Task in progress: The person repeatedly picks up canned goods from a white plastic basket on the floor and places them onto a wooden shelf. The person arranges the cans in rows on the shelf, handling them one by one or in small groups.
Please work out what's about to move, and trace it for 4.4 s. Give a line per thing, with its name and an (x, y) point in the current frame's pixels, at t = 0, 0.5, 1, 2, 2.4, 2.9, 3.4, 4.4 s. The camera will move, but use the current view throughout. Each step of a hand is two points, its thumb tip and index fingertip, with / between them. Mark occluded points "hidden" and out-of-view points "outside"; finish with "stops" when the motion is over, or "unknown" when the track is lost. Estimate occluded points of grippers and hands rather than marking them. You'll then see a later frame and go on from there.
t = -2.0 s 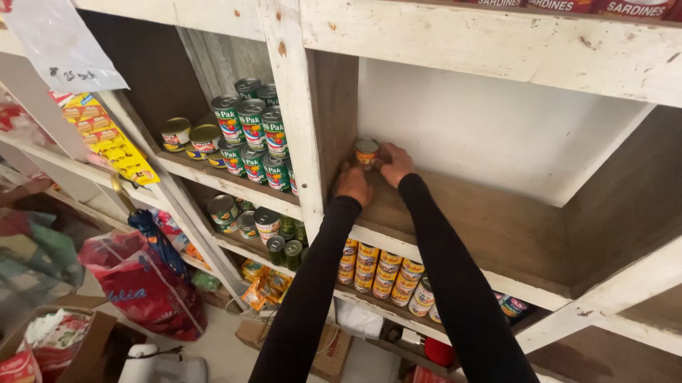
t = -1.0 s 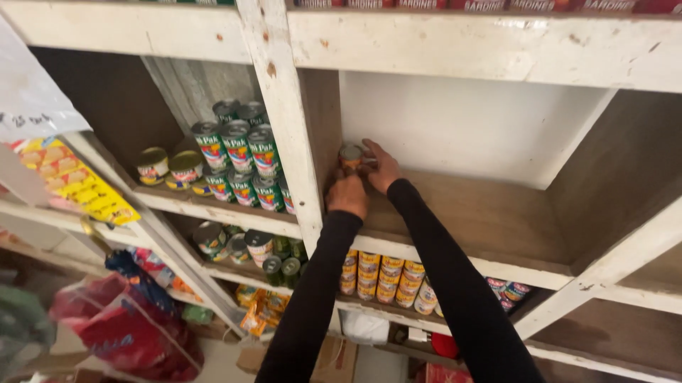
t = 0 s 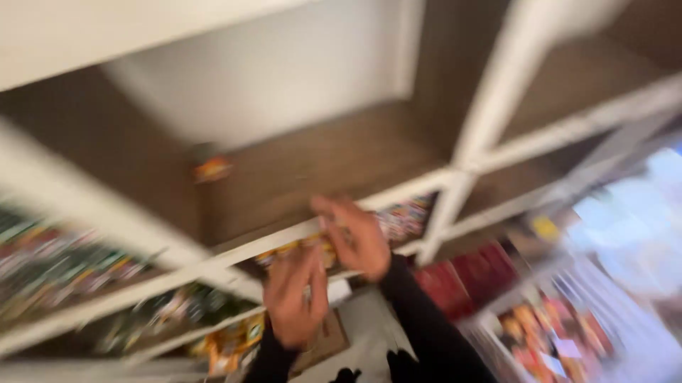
small orange-red can: hidden hidden hidden (465, 288) (375, 255) (341, 265) (322, 251) (239, 168)
left hand: (317, 260)/(316, 242) (400, 373)/(399, 361) (427, 367)/(424, 354) (428, 299)/(416, 286) (373, 275)/(359, 254) (351, 278)/(314, 253) (326, 265)/(297, 243) (220, 173)/(217, 169)
right hand: (324, 223)/(316, 204) outside (522, 344)/(531, 338) (460, 304)/(459, 289) (389, 258)/(374, 232) (357, 262)/(335, 234) (337, 260)/(317, 218) (247, 177)/(228, 144)

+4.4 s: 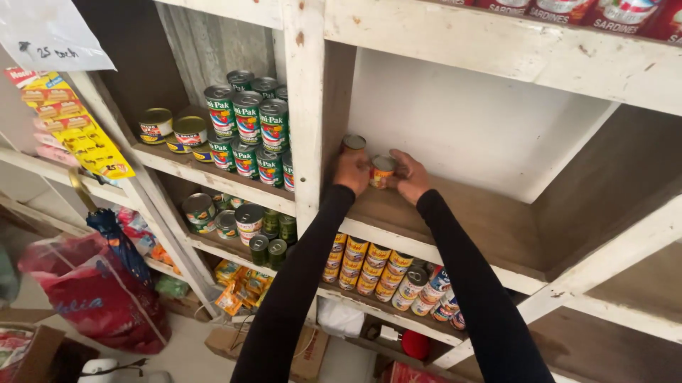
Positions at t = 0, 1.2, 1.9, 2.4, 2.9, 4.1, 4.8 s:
small orange-red can: (383, 171) (375, 151) (378, 152) (374, 160) stops
left hand: (366, 165)/(367, 161) (351, 166)/(354, 153) (362, 159)/(359, 140) (361, 160)/(351, 132) (393, 188)/(392, 162) outside outside
right hand: (383, 181)/(389, 151) (375, 160)/(385, 137) (376, 159)/(387, 138) (408, 184)/(425, 155) outside outside outside

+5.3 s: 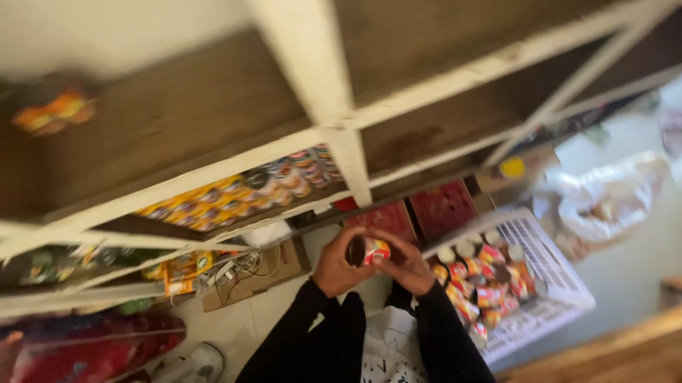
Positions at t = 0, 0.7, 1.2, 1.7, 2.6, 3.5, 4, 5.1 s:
small orange-red can: (369, 251) (192, 252) outside (10, 174) outside outside outside outside
left hand: (379, 268)/(366, 226) (244, 249)/(223, 224) (117, 212)/(51, 183) (61, 155)/(38, 137) (26, 89)/(6, 78) outside outside (0, 44)/outside
right hand: (382, 253)/(379, 229) (279, 218)/(270, 199) (143, 191)/(119, 157) (106, 149)/(70, 107) (74, 127)/(56, 85) (94, 100)/(85, 47) (98, 101)/(80, 45) (97, 103)/(79, 44)

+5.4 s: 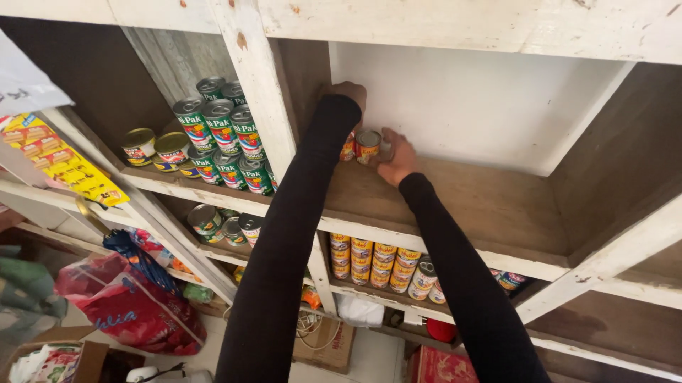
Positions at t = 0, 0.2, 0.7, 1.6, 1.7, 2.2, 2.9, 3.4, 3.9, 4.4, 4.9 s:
small orange-red can: (353, 131) (351, 132) (347, 135) (323, 142) stops
small orange-red can: hidden hidden hidden hidden hidden hidden outside outside (404, 342) (324, 217) (311, 192)
left hand: (351, 118)/(352, 105) (360, 104)/(358, 93) (369, 218)/(366, 201) (463, 363)/(472, 347) outside outside outside outside (404, 360)/(382, 310) (313, 239)/(304, 204) (322, 236)/(316, 212)
right hand: (371, 158)/(386, 127) (373, 139)/(377, 112) (351, 143)/(349, 136) (491, 346)/(491, 325) outside outside outside outside (394, 349)/(410, 301) (327, 220)/(330, 189) (322, 201)/(333, 187)

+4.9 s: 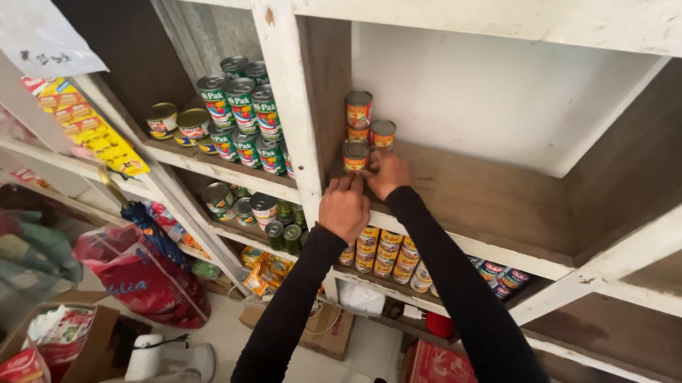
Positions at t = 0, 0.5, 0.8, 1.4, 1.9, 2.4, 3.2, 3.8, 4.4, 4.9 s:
small orange-red can: hidden hidden hidden hidden hidden hidden hidden outside outside (479, 351)
left hand: (364, 197)/(360, 175) (360, 190)/(357, 171) (361, 190)/(357, 167) (361, 188)/(357, 168) (361, 189)/(356, 166) (469, 341)/(484, 325) outside outside outside (488, 324)/(485, 329)
right hand: (359, 170)/(370, 157) (354, 163)/(369, 160) (353, 162)/(371, 160) (354, 161)/(371, 158) (356, 162)/(371, 156) (477, 348)/(492, 330) outside outside outside (471, 365)/(475, 324)

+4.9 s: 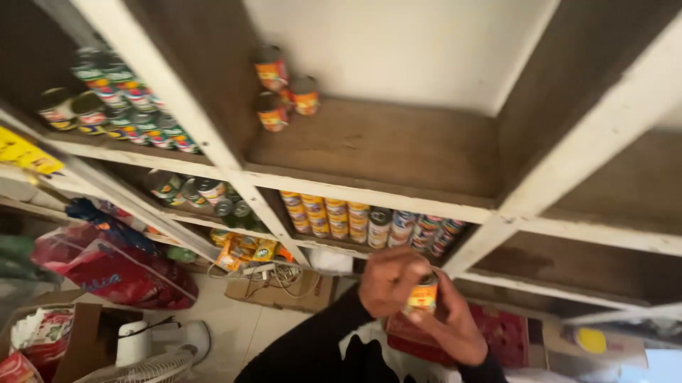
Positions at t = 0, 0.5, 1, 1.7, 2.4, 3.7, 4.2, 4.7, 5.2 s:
small orange-red can: (422, 295) (334, 130) (314, 113) (313, 106) (324, 112) (312, 108) stops
left hand: (424, 267)/(424, 273) (291, 188)/(286, 172) (286, 183)/(282, 168) (305, 117)/(308, 101) (298, 140)/(296, 115) (305, 134)/(301, 102) (307, 136)/(295, 102) stops
right hand: (417, 309)/(423, 268) (325, 150)/(337, 117) (308, 130)/(324, 102) (318, 127)/(327, 93) (345, 65)/(345, 70) (331, 71)/(341, 69) (328, 70)/(341, 66) (326, 70)/(340, 65) (347, 68)/(346, 69)

